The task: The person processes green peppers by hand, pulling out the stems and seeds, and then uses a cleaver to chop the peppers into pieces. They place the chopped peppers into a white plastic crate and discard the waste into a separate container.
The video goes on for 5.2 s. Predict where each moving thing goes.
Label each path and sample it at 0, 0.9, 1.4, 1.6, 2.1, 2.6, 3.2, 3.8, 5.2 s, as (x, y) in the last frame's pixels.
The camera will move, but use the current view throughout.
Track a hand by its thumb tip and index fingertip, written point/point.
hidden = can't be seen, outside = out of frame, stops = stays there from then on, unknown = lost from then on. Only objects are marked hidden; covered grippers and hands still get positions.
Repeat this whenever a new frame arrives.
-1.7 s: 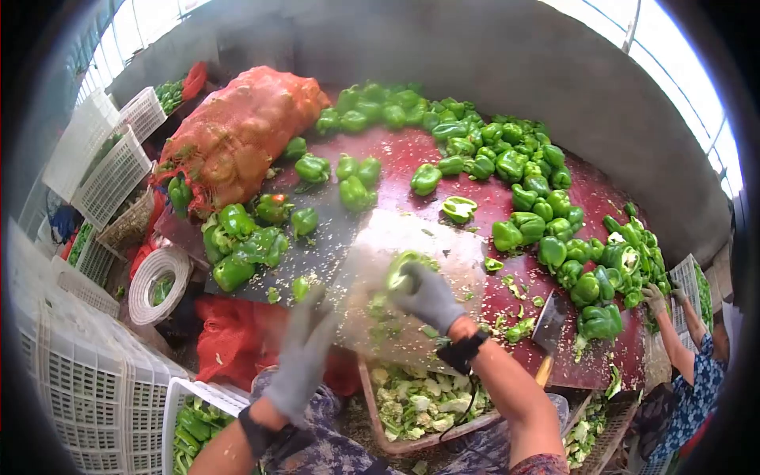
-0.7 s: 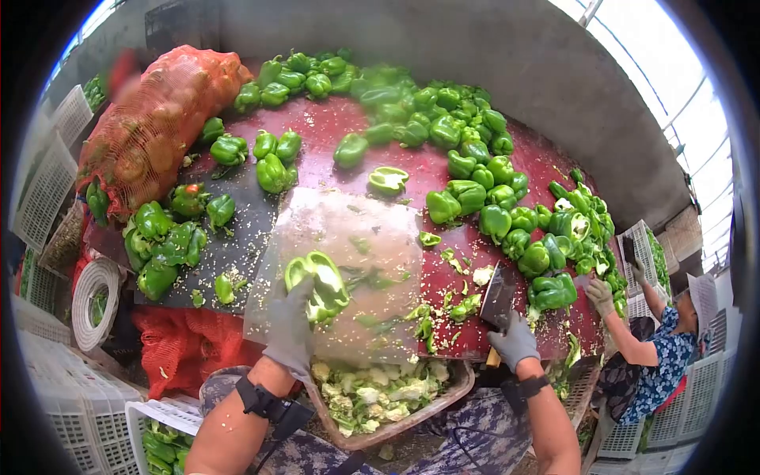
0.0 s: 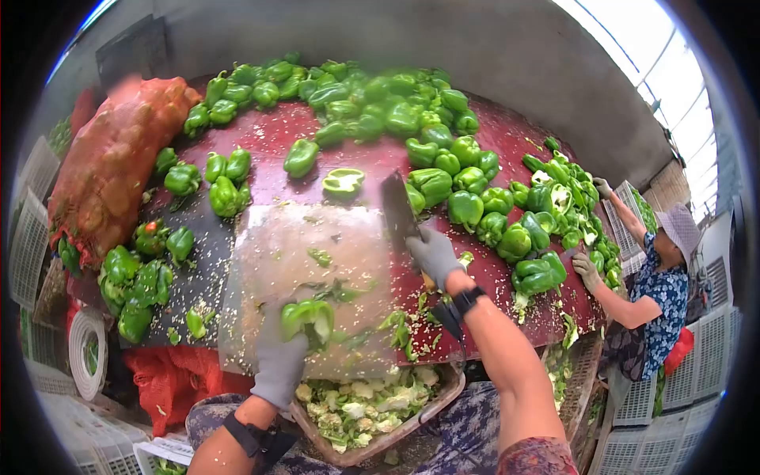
cleaver with wooden handle: (400, 214) (445, 149) (415, 136) (448, 148) (473, 169) (372, 134) (378, 117) (358, 91) (258, 107)
lobed green pepper half: (308, 322) (325, 316) (315, 316) (310, 319) (314, 339) (299, 335) (276, 310) (263, 313) (231, 321)
large green pepper: (300, 157) (300, 157) (300, 157) (300, 157) (300, 157) (300, 157) (268, 192) (255, 205) (255, 205)
round green pepper: hidden hidden hidden hidden hidden hidden hidden (286, 207) (270, 212)
left hand: (295, 338)/(293, 305) (317, 329)/(314, 301) (313, 323)/(306, 302) (308, 328)/(299, 305) (310, 353)/(301, 325) (297, 346)/(291, 320) (276, 309)/(262, 296) (262, 316)/(251, 298) (232, 325)/(231, 315)
right hand: (409, 241)/(408, 242) (454, 171)/(451, 171) (428, 146)/(430, 150) (458, 159)/(457, 164) (479, 189)/(480, 192) (388, 149)/(390, 146) (397, 129)/(400, 128) (377, 109)/(382, 104) (283, 113)/(287, 104)

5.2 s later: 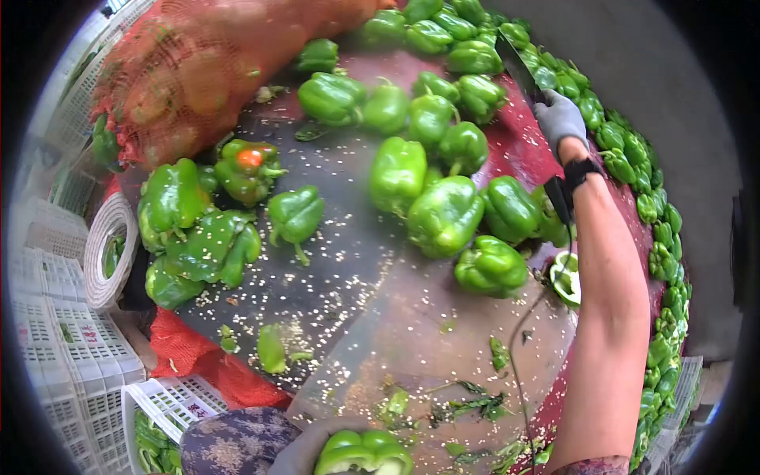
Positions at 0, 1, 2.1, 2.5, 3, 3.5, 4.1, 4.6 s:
cleaver with wooden handle: (520, 74) (425, 94) (552, 261) (562, 383) (583, 441) (562, 401) (506, 431) (454, 473)
lobed green pepper half: (363, 457) (308, 466) outside outside outside outside outside outside
large green pepper: (444, 216) (444, 216) (400, 335) (388, 346) stops
long light green pepper: (398, 175) (398, 175) (369, 262) (369, 254) stops
round green pepper: (490, 266) (490, 266) (504, 378) (491, 416) (491, 416) (491, 416) (488, 412) (495, 424)
dark green pepper: hidden (519, 228) (552, 335) (540, 362) (540, 362) (545, 372) (551, 408) outside
plump green pepper: hidden (465, 169) (503, 302) (497, 330) stops
left hand: outside/(360, 432) outside/(301, 436) outside/(358, 456) outside outside outside outside outside
right hand: (538, 104)/(542, 93) (471, 132)/(458, 117) (588, 308)/(579, 289) (578, 422)/(579, 406) (560, 462)/(561, 452) (546, 431)/(550, 420) (503, 448)/(497, 440) outside

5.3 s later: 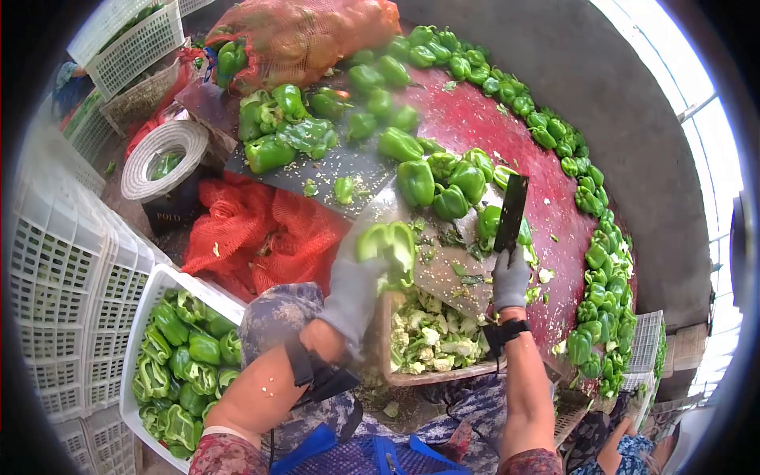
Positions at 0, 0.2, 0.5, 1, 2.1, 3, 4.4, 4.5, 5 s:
cleaver with wooden handle: (511, 216) (491, 186) (483, 203) (459, 179) (521, 130) (443, 190) (477, 206) (532, 243) (543, 299)
lobed green pepper half: (386, 249) (388, 251) (381, 246) (379, 248) (400, 251) (385, 246) (350, 226) (351, 230) (426, 276)
large green pepper: (416, 183) (416, 183) (416, 183) (416, 183) (416, 183) (458, 184) hidden hidden hidden
left hand: (387, 263)/(374, 231) (388, 264)/(376, 231) (377, 262)/(366, 228) (378, 261)/(369, 232) (396, 263)/(391, 233) (382, 258)/(370, 228) (352, 239)/(338, 209) (351, 241)/(339, 212) (418, 268)/(433, 261)
right hand: (503, 251)/(507, 244) (493, 236)/(495, 228) (495, 240)/(496, 239) (468, 210)/(462, 215) (509, 161)/(501, 165) (443, 210)/(445, 213) (479, 237)/(474, 234) (525, 265)/(522, 261) (510, 291)/(526, 272)

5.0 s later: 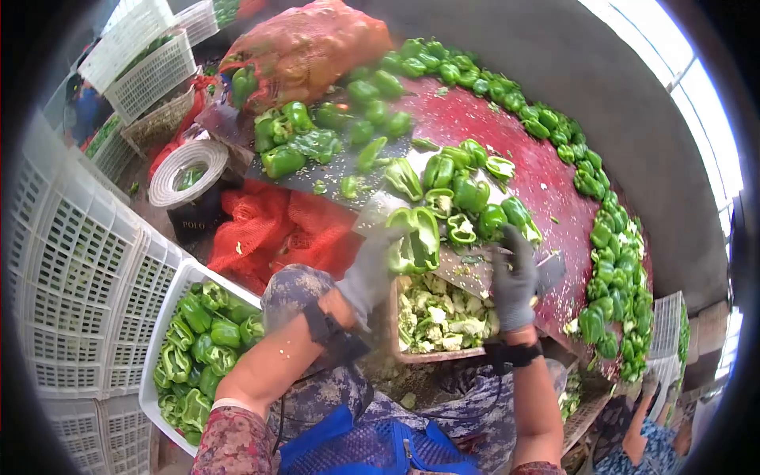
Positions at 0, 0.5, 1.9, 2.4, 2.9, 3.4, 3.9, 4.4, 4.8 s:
lobed green pepper half: (413, 237) (420, 275) (384, 328) (386, 338) (372, 304) hidden hidden hidden hidden
small green pepper half: (439, 202) (439, 202) (439, 202) (439, 202) (439, 202) (438, 199) (404, 259) (402, 295) (408, 285)
left hand: (404, 230)/(418, 226) (416, 287)/(410, 263) (395, 318)/(396, 296) (403, 358)/(400, 324) (380, 307)/(370, 283) (210, 299)/(189, 278) (411, 246)/(415, 245) (410, 265)/(422, 266) (405, 263)/(416, 263)
right hand: (493, 248)/(505, 228) (433, 291)/(438, 278) (393, 359)/(388, 332) (383, 368)/(384, 346) (432, 322)/(438, 319) (436, 211)/(438, 201) (424, 262)/(417, 253) (409, 317)/(413, 283) (417, 289)/(416, 271)

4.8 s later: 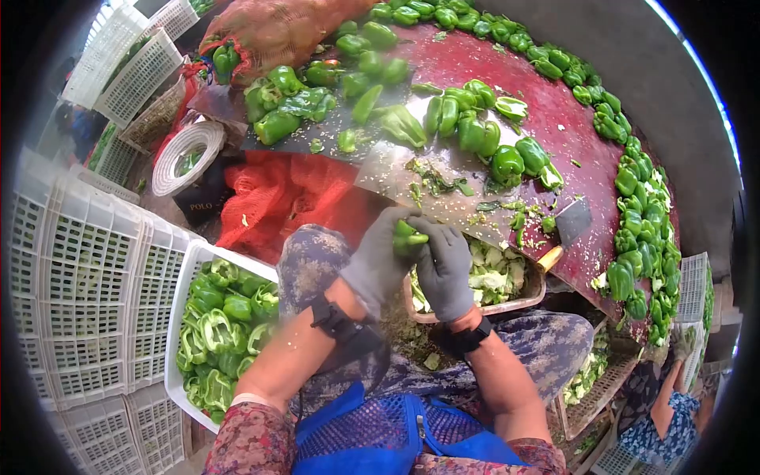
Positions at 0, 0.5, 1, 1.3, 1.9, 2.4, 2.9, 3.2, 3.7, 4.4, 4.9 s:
small green pepper half: (408, 239) (411, 230) (419, 238) (417, 253) (412, 279) (421, 281) (438, 251) (347, 240) hidden hidden hidden
long green pepper half: (403, 125) (403, 125) (403, 125) (403, 125) (403, 125) (403, 125) (403, 125) (403, 125) (405, 125) (418, 243) (420, 250)
left hand: (405, 214)/(418, 214) (407, 214)/(420, 193) (426, 242)/(434, 213) (428, 241)/(438, 218) (425, 260)/(437, 244) (432, 262)/(442, 248) (452, 270)/(465, 235) (357, 237)/(362, 195) (228, 239)/(204, 213) (419, 256)/(423, 217) (409, 241)/(417, 229)
right hand: (418, 243)/(415, 222) (497, 220)/(484, 214) (419, 275)/(422, 242) (416, 278)/(416, 251) (406, 298)/(416, 280) (407, 299)/(411, 283) (479, 271)/(491, 253) (449, 205)/(452, 194) (417, 131)/(422, 128) (407, 286)/(415, 237) (409, 306)/(410, 277)

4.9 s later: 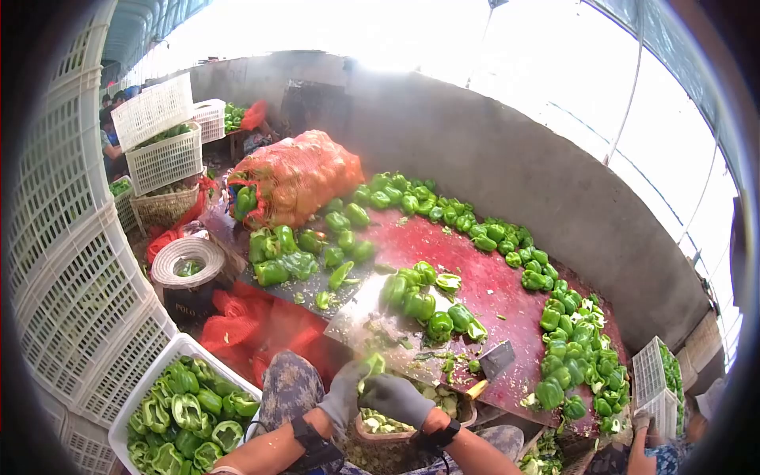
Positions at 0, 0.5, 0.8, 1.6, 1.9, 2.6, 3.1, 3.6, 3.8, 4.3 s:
long green pepper half: (372, 370) (368, 366) (370, 371) (246, 320) hidden hidden hidden hidden hidden hidden
green pepper half: (439, 327) (439, 327) (439, 327) (439, 322) (431, 332) (394, 355) (378, 384) (378, 394) (376, 396) (378, 383)
left hand: (365, 364)/(370, 360) (362, 364)/(363, 357) (364, 364)/(371, 361) (259, 325)/(245, 302) (218, 350)/(210, 322) (396, 339)/(409, 344) (384, 368)/(386, 363) (377, 385)/(388, 372) (383, 386)/(385, 376) (371, 360)/(374, 361)
right hand: (363, 403)/(364, 387) (369, 409)/(368, 397) (409, 365)/(415, 365) (435, 323)/(454, 315) (426, 339)/(432, 322) (411, 361)/(410, 344) (375, 396)/(377, 379) (375, 405)/(386, 398) (373, 408)/(382, 403) (407, 373)/(416, 383)

